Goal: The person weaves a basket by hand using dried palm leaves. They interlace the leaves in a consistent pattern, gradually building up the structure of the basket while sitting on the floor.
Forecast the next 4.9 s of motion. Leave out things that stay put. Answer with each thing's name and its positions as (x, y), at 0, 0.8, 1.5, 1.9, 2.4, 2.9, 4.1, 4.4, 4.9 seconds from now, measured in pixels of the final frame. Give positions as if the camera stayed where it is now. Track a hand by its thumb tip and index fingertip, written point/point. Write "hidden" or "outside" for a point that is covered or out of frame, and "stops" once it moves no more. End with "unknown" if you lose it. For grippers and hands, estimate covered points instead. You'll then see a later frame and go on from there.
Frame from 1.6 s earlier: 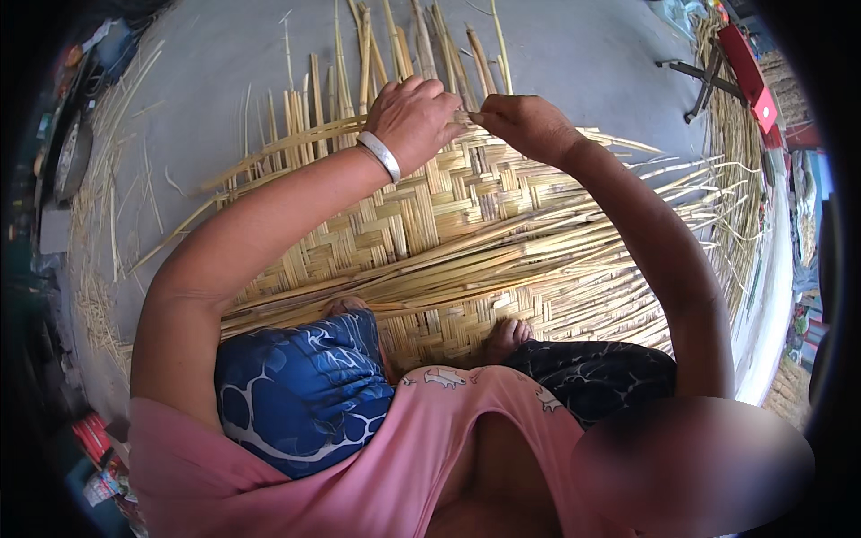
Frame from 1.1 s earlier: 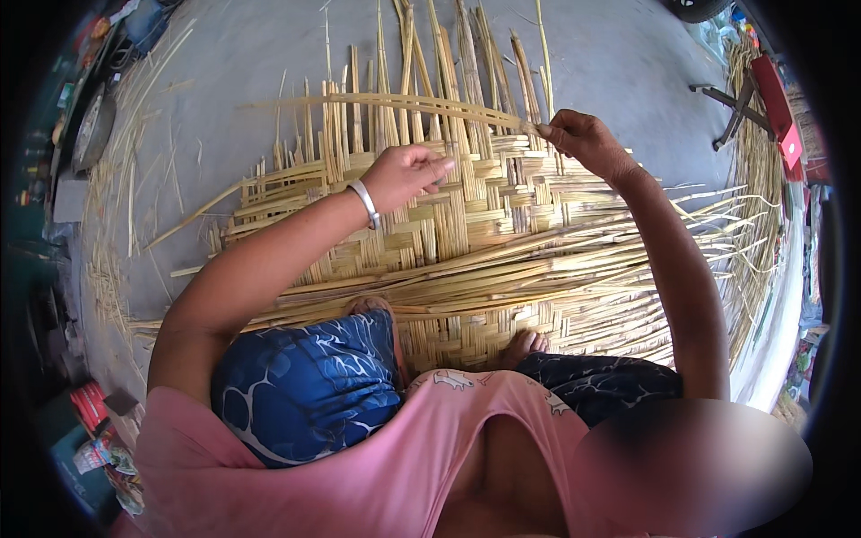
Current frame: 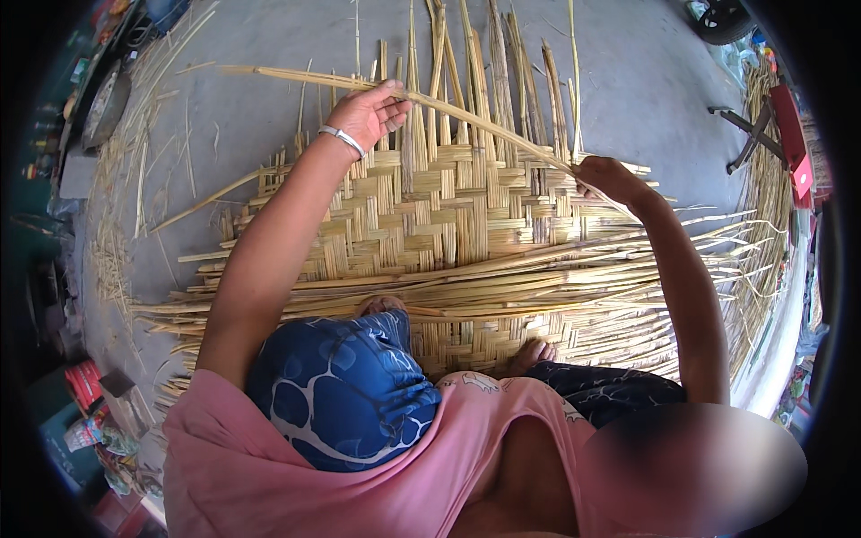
flat split dried palm strip: (482, 124) (469, 119) (534, 113) (535, 122) (538, 126) (534, 122) (515, 118) (486, 106) (463, 130)
left hand: (391, 83)/(399, 84) (404, 79)/(402, 81) (434, 101)/(417, 93) (446, 108)/(420, 91) (424, 50)/(447, 67) (477, 75)/(473, 83) (496, 70)/(503, 65) (425, 65)/(425, 55) (396, 138)/(398, 126)
right hand: (572, 169)/(578, 183) (526, 152)/(525, 153) (545, 152)/(539, 153) (544, 153)/(538, 153) (544, 153)/(538, 154) (543, 156)/(536, 156) (526, 134)/(519, 135) (520, 126)/(518, 131) (521, 128)/(522, 126)

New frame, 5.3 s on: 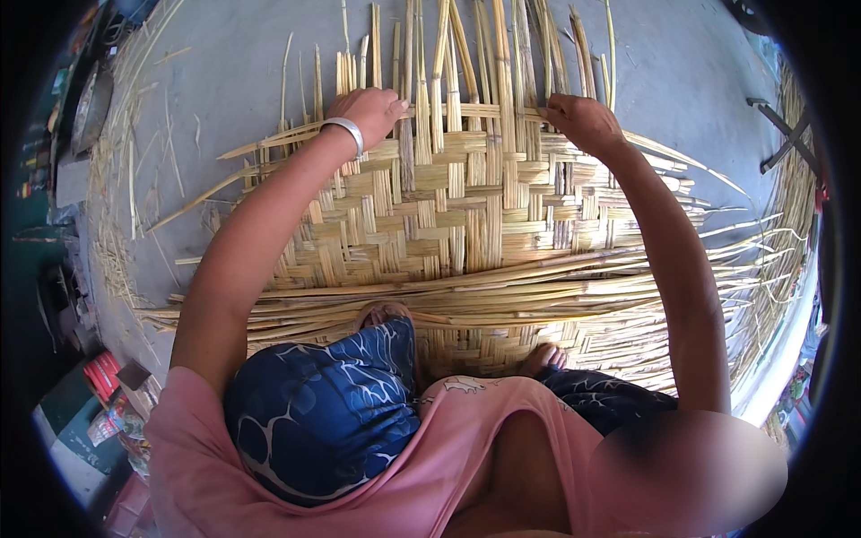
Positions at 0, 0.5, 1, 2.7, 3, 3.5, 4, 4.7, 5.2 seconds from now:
flat split dried palm strip: (471, 110) (470, 112) (474, 109) (388, 134) (383, 131) (390, 114) (393, 114) (399, 109) (404, 107)
left hand: (404, 105)/(382, 117) (395, 100)/(374, 108) (409, 106)/(394, 111) (343, 150)/(341, 142) (354, 119)/(353, 115) (362, 111)/(354, 104) (356, 112)/(347, 110) (386, 116)/(375, 106) (392, 113)/(383, 103)
right hand: (544, 111)/(554, 115) (550, 118)/(562, 122) (564, 113)/(575, 119) (406, 136)/(401, 130) (397, 128)/(400, 125) (403, 121)/(406, 117) (403, 122)/(408, 119) (403, 121)/(413, 113) (404, 121)/(415, 111)

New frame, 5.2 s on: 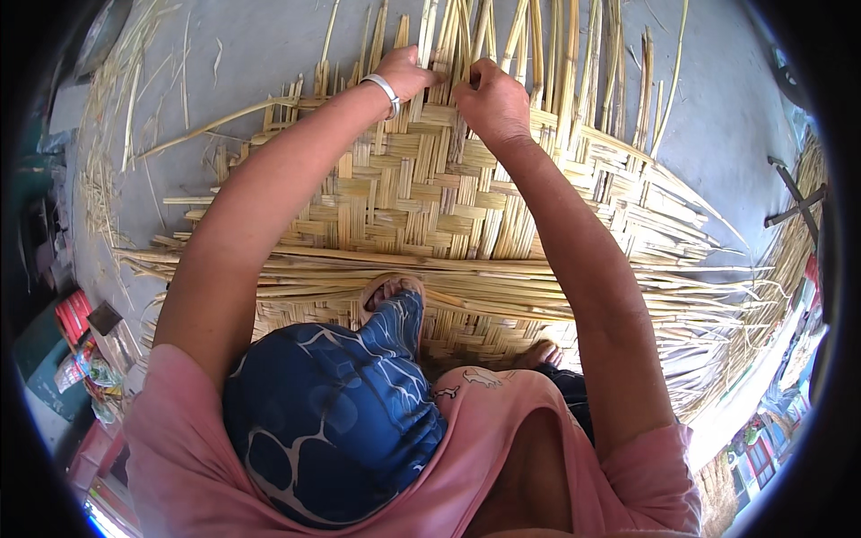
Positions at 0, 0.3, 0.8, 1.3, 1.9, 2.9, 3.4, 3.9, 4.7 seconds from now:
flat split dried palm strip: (465, 75) (457, 77) (450, 93) (450, 101) (484, 113) (672, 164) (701, 194) (694, 179) (651, 146)
left hand: (446, 78)/(436, 66) (440, 71)/(439, 58) (394, 85)/(392, 67) (393, 83)/(378, 82) (395, 90)/(385, 71) (680, 162)/(676, 145) (725, 206)/(714, 205) (730, 171)/(723, 175) (743, 153)/(736, 151)
right hand: (463, 89)/(476, 82) (462, 91)/(466, 83) (462, 95)/(456, 85) (469, 129)/(462, 102) (479, 153)/(464, 132) (721, 192)/(713, 186) (742, 224)/(737, 217) (760, 225)/(753, 212) (773, 244)/(769, 233)

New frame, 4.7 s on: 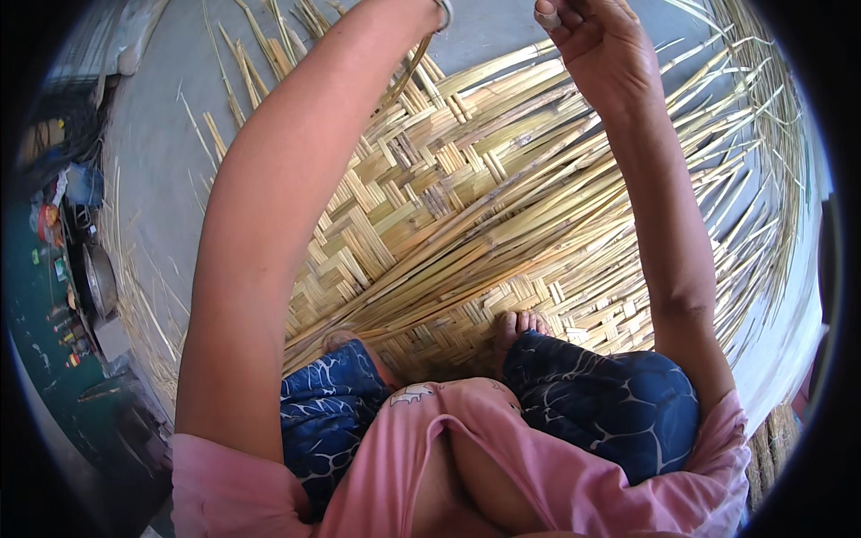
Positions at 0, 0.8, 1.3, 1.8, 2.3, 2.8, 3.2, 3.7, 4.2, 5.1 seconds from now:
flat split dried palm strip: (404, 78) (392, 92) (352, 106) (355, 105) (377, 96) (377, 113) (383, 114) (393, 109) stops
left hand: outside (390, 102)/(379, 102) (358, 89)/(353, 99) (360, 89)/(353, 99) (388, 93)/(382, 94) (381, 126)/(373, 101) (387, 139)/(386, 114) (401, 123)/(390, 104) (445, 103)/(402, 70) (445, 110)/(404, 69)
right hand: outside (435, 65)/(433, 71) (390, 64)/(399, 58) (383, 80)/(391, 69) (374, 59)/(385, 58) (447, 60)/(446, 57) (458, 73)/(455, 66) (476, 116)/(465, 102) (475, 114)/(464, 105) (480, 106)/(463, 103)

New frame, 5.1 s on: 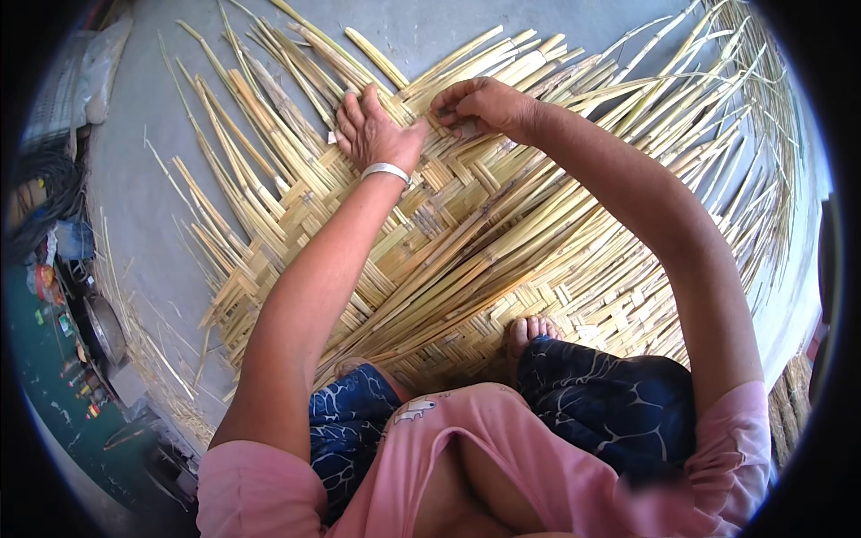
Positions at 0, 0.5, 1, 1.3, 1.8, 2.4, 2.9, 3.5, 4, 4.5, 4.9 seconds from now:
long thin yellowish palm strip: hidden hidden hidden hidden hidden hidden (405, 252) (400, 143) (338, 102) outside (260, 227)
left hand: (418, 121)/(368, 85) (428, 116)/(371, 82) (422, 117)/(375, 84) (422, 123)/(393, 95) (367, 179)/(355, 158) (368, 169)/(345, 179) (354, 169)/(345, 176) (424, 257)/(411, 230) (385, 133)/(375, 141) unknown
right hand: (455, 112)/(436, 111) (455, 112)/(435, 110) (448, 113)/(430, 108) (415, 216)/(390, 204) outside (501, 441)/(481, 409) (519, 133)/(510, 121) (457, 160)/(459, 147) unknown

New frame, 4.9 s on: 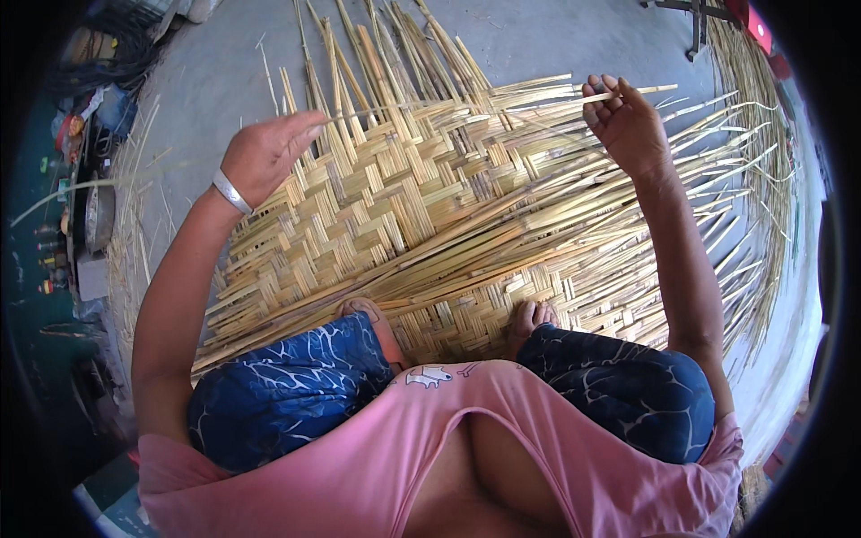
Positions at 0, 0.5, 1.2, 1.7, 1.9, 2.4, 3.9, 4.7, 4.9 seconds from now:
long thin yellowish palm strip: (377, 110) (348, 154) (326, 163) (310, 161) (297, 171) (296, 168) (354, 152) (439, 117) (431, 124)
left hand: (312, 130)/(323, 106) (311, 181)/(311, 191) (271, 204)/(274, 212) (258, 193)/(258, 200) (243, 206)/(243, 211) (238, 202)/(239, 202) (310, 72)/(318, 77) (379, 158)/(379, 168) (381, 165)/(382, 172)
right hand: (623, 82)/(607, 81) (496, 125)/(498, 134) (397, 121)/(392, 124) (392, 116)/(388, 123) (390, 120)/(387, 125) (392, 119)/(391, 124) (346, 161)/(347, 152) (439, 113)/(439, 118) (433, 117)/(432, 123)

